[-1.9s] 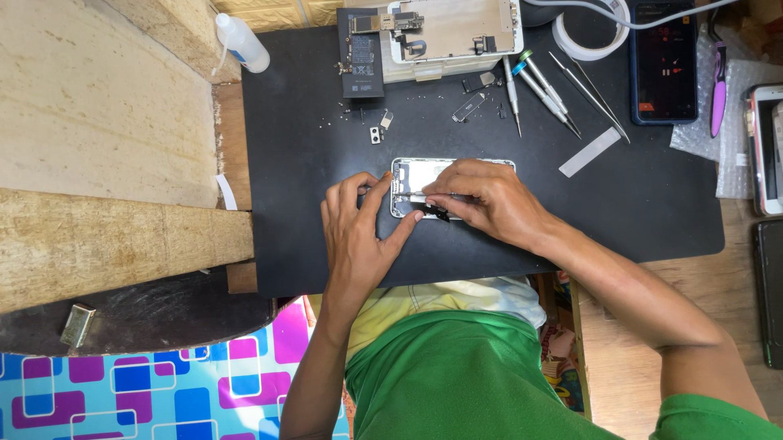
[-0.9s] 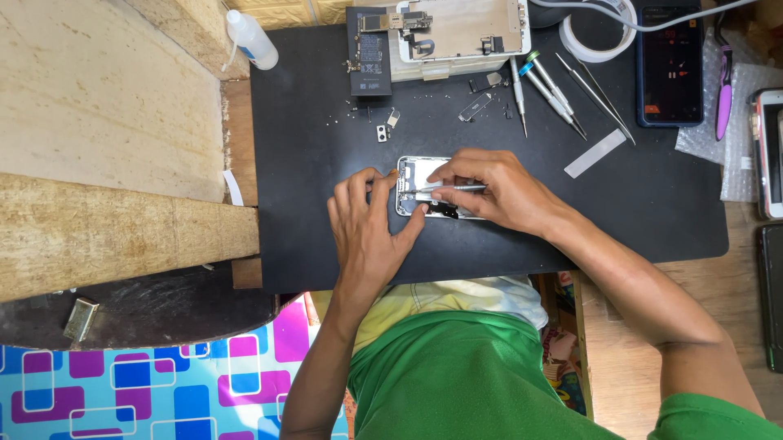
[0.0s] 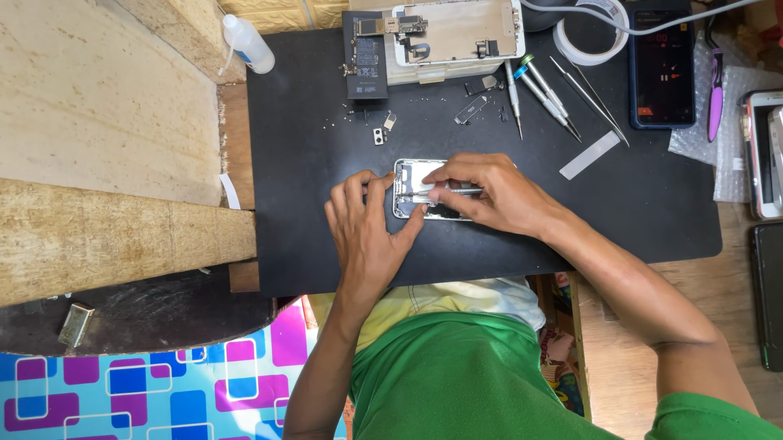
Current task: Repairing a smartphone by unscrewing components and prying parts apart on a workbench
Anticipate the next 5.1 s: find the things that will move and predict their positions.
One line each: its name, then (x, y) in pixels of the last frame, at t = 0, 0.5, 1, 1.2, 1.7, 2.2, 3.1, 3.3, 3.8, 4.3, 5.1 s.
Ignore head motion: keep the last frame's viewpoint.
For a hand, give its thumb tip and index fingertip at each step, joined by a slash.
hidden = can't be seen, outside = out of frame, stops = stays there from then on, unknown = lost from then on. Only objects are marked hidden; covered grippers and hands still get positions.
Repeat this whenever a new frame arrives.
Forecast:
open silver smartphone housing: (451, 189) (453, 190) (453, 192) (452, 192) (451, 193) (450, 192) (452, 192) (454, 195) (449, 198) (441, 200) (438, 202)
red-capped precision screwdriver: (453, 192) (453, 191) (457, 144) (442, 136) hidden hidden (495, 162) (496, 165) (494, 192) (523, 174) (469, 103)
left hand: (419, 209)/(393, 182) (420, 209)/(393, 181) (420, 211)/(391, 181) (420, 210)/(391, 181) (419, 210)/(390, 179) (418, 209)/(389, 180) (418, 209)/(390, 177) (422, 209)/(390, 176) (431, 216)/(402, 177) (437, 222)/(405, 175) (415, 219)/(408, 175)
right hand: (431, 195)/(429, 188) (433, 198)/(434, 192) (464, 146)/(439, 125) (457, 140)/(424, 115) (456, 139)/(422, 122) (451, 131)/(424, 117) (485, 174)/(483, 159) (488, 176)/(489, 163) (483, 201)/(498, 201) (524, 174)/(510, 169) (449, 120)/(450, 117)

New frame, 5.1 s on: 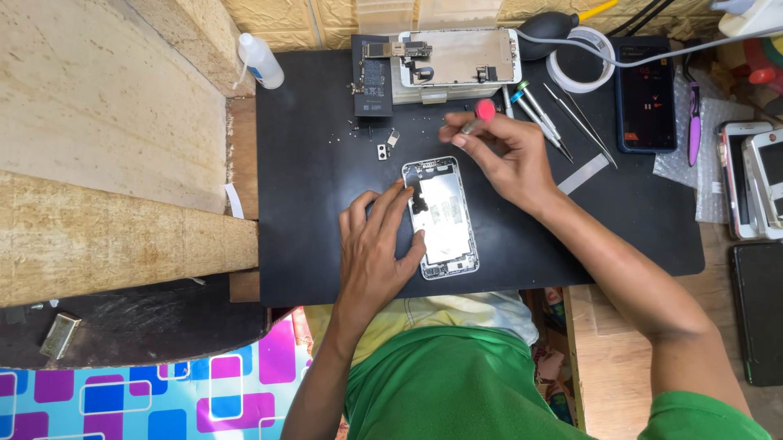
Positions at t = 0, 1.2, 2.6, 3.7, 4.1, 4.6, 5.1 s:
red-capped precision screwdriver: (472, 125) (457, 127) (455, 126) (453, 129) (457, 127) (471, 104) (459, 130)
right hand: (453, 140)/(454, 137) (446, 141)/(469, 93) (448, 144)/(467, 97) (454, 144)/(468, 97) (449, 148)/(472, 94) (455, 124)/(462, 93) (437, 139)/(444, 133)

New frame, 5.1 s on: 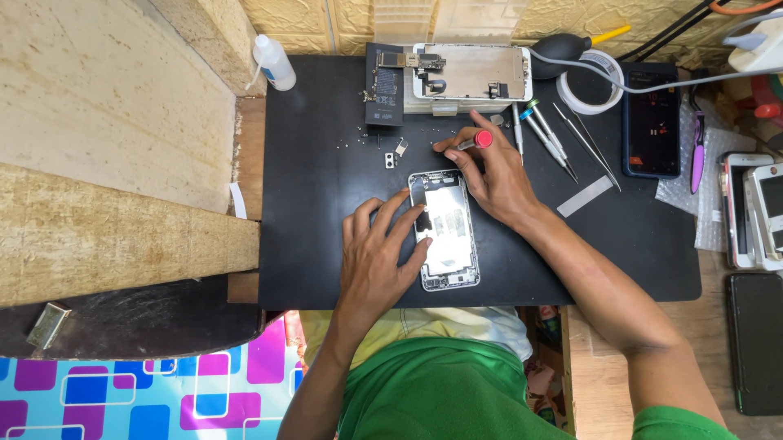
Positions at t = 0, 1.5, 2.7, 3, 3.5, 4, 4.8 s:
red-capped precision screwdriver: (469, 144) (472, 129) (462, 143) (456, 146) (451, 146) (450, 145) (457, 140)
right hand: (446, 151)/(454, 146) (458, 136)/(459, 129) (451, 157)/(479, 112) (447, 158)/(473, 115) (441, 160)/(461, 116) (445, 161)/(459, 113) (451, 159)/(474, 105)

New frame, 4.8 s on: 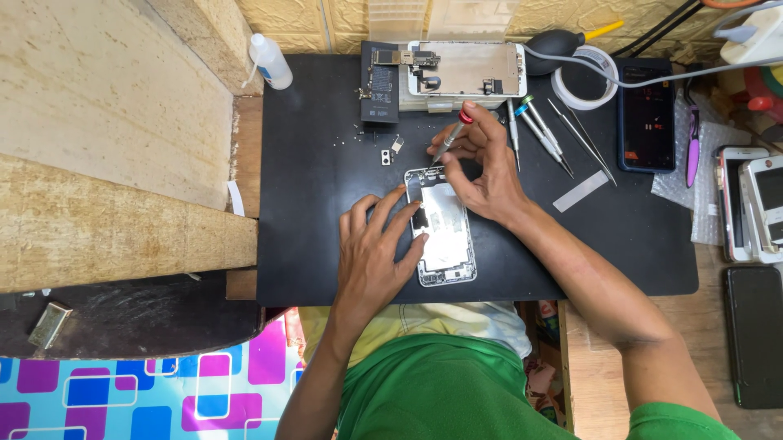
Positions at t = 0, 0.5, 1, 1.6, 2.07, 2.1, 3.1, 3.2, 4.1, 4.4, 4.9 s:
red-capped precision screwdriver: (453, 136) (477, 112) (463, 137) (447, 154) (442, 158) (444, 157) (482, 131) (478, 135) (462, 144) stops
right hand: (446, 155)/(468, 100) (454, 134)/(527, 71) (439, 145)/(446, 137) (431, 156)/(433, 149) (426, 158)/(426, 152) (426, 158)/(425, 153) (458, 148)/(536, 93) (459, 152)/(512, 98) (453, 156)/(475, 114) (444, 162)/(465, 115) (468, 151)/(476, 110)

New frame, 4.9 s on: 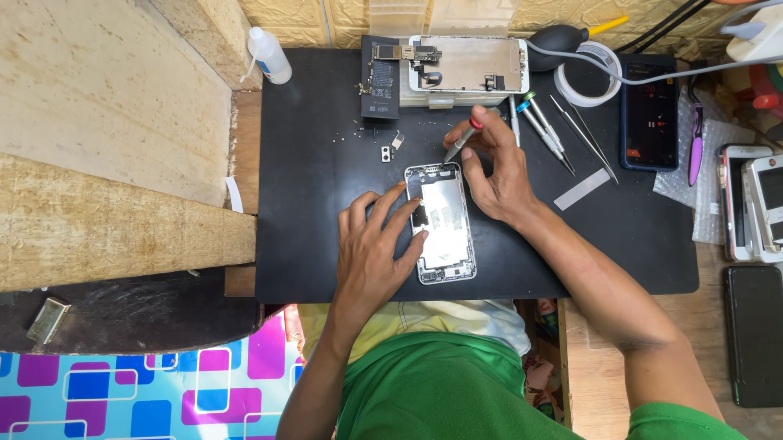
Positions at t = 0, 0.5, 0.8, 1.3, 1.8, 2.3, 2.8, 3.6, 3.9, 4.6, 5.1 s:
red-capped precision screwdriver: (462, 141) (464, 140) (468, 136) (478, 127) (454, 149) (477, 132) (479, 125) (472, 129) (472, 127) (470, 129) (462, 134)
right hand: (469, 148)/(478, 106) (453, 156)/(479, 106) (451, 157)/(489, 101) (452, 141)/(460, 125) (434, 155)/(439, 148) (455, 141)/(460, 133) (458, 134)/(463, 124) (455, 137)/(458, 127) (455, 137)/(460, 125) (450, 147)/(508, 89) (450, 151)/(480, 103)

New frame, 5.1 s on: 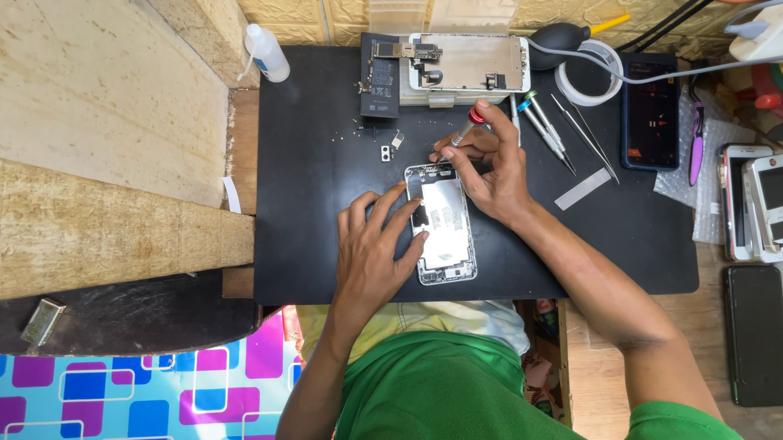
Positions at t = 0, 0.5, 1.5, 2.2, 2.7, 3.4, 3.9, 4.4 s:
red-capped precision screwdriver: (462, 133) (458, 138) (442, 140) (448, 134) (450, 135) (467, 122) (449, 142) (479, 126)
right hand: (450, 150)/(481, 102) (444, 153)/(475, 106) (452, 146)/(450, 108) (442, 150)/(462, 99) (444, 153)/(467, 100) (445, 140)/(454, 123) (430, 152)/(435, 144) (460, 138)/(465, 131)

